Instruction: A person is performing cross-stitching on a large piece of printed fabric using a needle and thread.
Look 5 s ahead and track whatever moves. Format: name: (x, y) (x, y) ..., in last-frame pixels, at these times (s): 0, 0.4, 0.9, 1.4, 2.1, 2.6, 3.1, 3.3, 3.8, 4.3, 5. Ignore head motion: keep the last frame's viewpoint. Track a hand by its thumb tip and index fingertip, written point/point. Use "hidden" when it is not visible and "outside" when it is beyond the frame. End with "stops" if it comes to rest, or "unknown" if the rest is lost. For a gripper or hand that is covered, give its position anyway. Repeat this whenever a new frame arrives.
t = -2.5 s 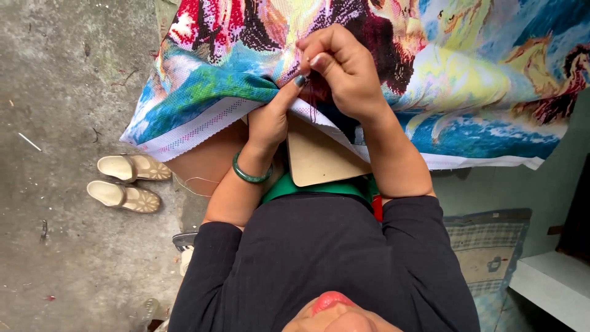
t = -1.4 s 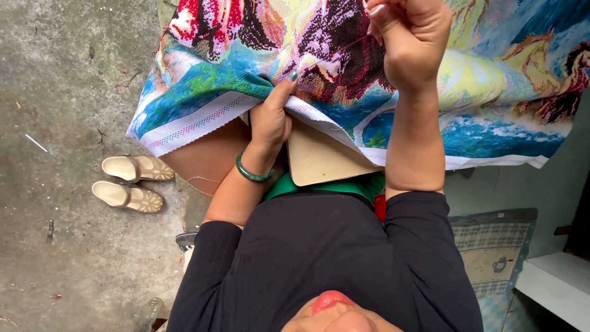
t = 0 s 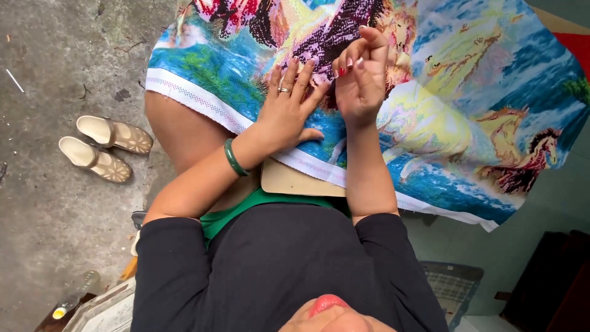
horse-print cross-stitch fabric: (378, 88) (368, 102) (365, 114) (365, 114) (376, 109) (374, 120) (369, 122) stops
needle with dark red thread: (358, 57) (338, 85) (332, 105) (339, 117) (338, 126) (329, 134) (311, 137) stops
left hand: (323, 137)/(330, 81) (328, 192)/(349, 155) (241, 193)/(229, 188) (254, 178)/(258, 143) (297, 116)/(297, 126) (308, 127)/(298, 125) stops
right hand: (355, 60)/(361, 36) (341, 87)/(343, 85) (334, 109)/(335, 103) (339, 121)/(346, 100) (347, 129)/(362, 113) (341, 135)/(333, 137) (317, 140)/(314, 137) stops

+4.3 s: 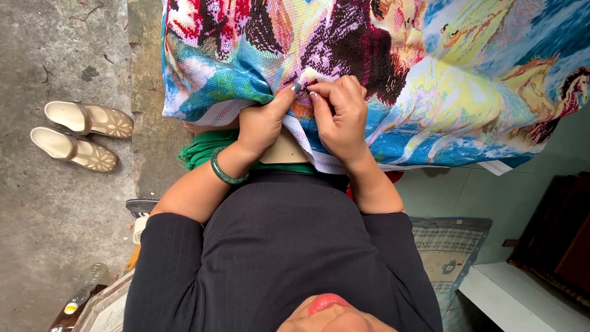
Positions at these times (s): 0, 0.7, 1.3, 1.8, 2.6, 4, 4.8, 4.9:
needle with dark red thread: (306, 89) (307, 89) (308, 88) (308, 87) (310, 87) (312, 90) (295, 97) (306, 97)
right hand: (315, 93)/(310, 90) (317, 92)/(310, 88) (318, 91)/(310, 89) (316, 90)/(310, 88) (316, 85)/(315, 89) (317, 88)/(316, 93) (309, 89)/(299, 98) (317, 91)/(314, 99)

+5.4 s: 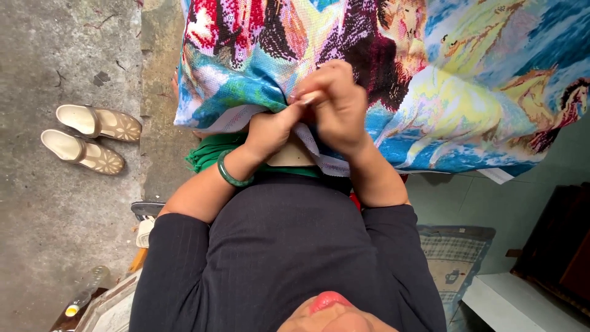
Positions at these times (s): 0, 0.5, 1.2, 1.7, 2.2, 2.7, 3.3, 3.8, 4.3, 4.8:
needle with dark red thread: (297, 98) (394, 73) (314, 91) (313, 91) (315, 93) (315, 93) (299, 88) (309, 96) (396, 88) (311, 96)
left hand: (304, 104)/(299, 110) (290, 88)/(293, 87) (301, 97)/(290, 91) (305, 97)/(293, 89) (305, 93)/(292, 87) (309, 92)/(298, 86) (293, 80)/(293, 80) (289, 80)/(294, 87) (287, 76)/(290, 83) (299, 99)/(288, 90)
right hand: (312, 94)/(300, 94) (404, 69)/(403, 63) (322, 94)/(318, 92) (323, 95)/(317, 93) (320, 94)/(322, 95) (320, 92)/(322, 97) (306, 84)/(301, 85) (310, 93)/(320, 69) (410, 77)/(404, 88) (322, 97)/(314, 99)

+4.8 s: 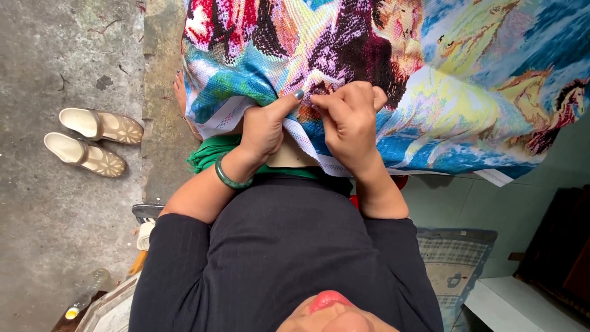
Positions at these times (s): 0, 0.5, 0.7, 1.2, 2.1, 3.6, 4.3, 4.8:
left hand: (298, 101)/(288, 93) (304, 99)/(293, 90) (303, 99)/(293, 92) (305, 101)/(293, 93) (302, 104)/(295, 95) (304, 100)/(295, 95) (303, 102)/(293, 96) (306, 88)/(298, 89)
right hand: (320, 99)/(312, 100) (324, 96)/(317, 95) (324, 96)/(317, 95) (323, 97)/(317, 96) (313, 99)/(319, 94) (321, 96)/(317, 96) (318, 96)/(319, 97) (307, 90)/(316, 73)

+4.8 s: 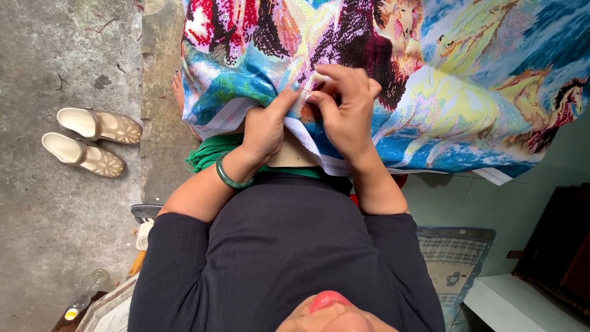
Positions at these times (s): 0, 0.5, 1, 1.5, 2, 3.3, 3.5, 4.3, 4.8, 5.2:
needle with dark red thread: (307, 92) (375, 94) (315, 100) (310, 96) (312, 98) (352, 107) (371, 98) (312, 99) stops
left hand: (305, 88)/(297, 89) (287, 76)/(289, 82) (303, 97)/(295, 93) (303, 99)/(295, 92) (302, 98)/(293, 94) (276, 86)/(278, 95) (291, 81)/(291, 88) (304, 103)/(297, 98) (306, 102)/(298, 97) (304, 101)/(294, 97)
right hand: (306, 90)/(315, 72) (385, 90)/(376, 98) (325, 99)/(318, 100) (316, 98)/(315, 97) (315, 100)/(318, 99) (367, 103)/(353, 109) (382, 93)/(372, 95) (321, 102)/(315, 99) stops

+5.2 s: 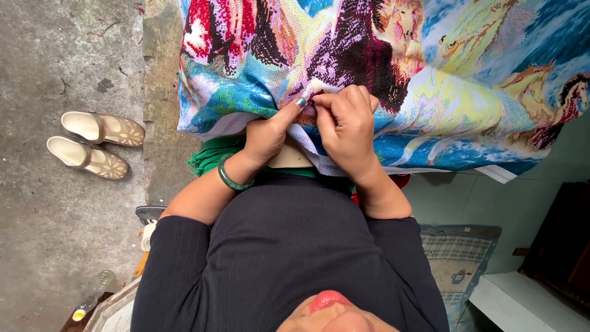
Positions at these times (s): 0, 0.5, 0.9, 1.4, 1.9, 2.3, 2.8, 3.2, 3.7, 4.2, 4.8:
needle with dark red thread: (311, 100) (312, 102) (306, 102) (295, 125) (320, 142) (309, 104) stops
left hand: (303, 103)/(293, 98) (303, 103)/(295, 99) (302, 106)/(294, 101) (286, 106)/(282, 105) (298, 107)/(290, 101) (298, 113)/(289, 106) (298, 110)/(292, 104) stops
right hand: (321, 104)/(315, 101) (316, 100)/(318, 103) (307, 102)/(315, 95) (311, 114)/(296, 126) (326, 143)/(319, 139) (321, 106)/(314, 106) (315, 108)/(311, 105) (315, 108)/(311, 105) (317, 104)/(312, 104) (316, 104)/(312, 105) (313, 97)/(316, 104)

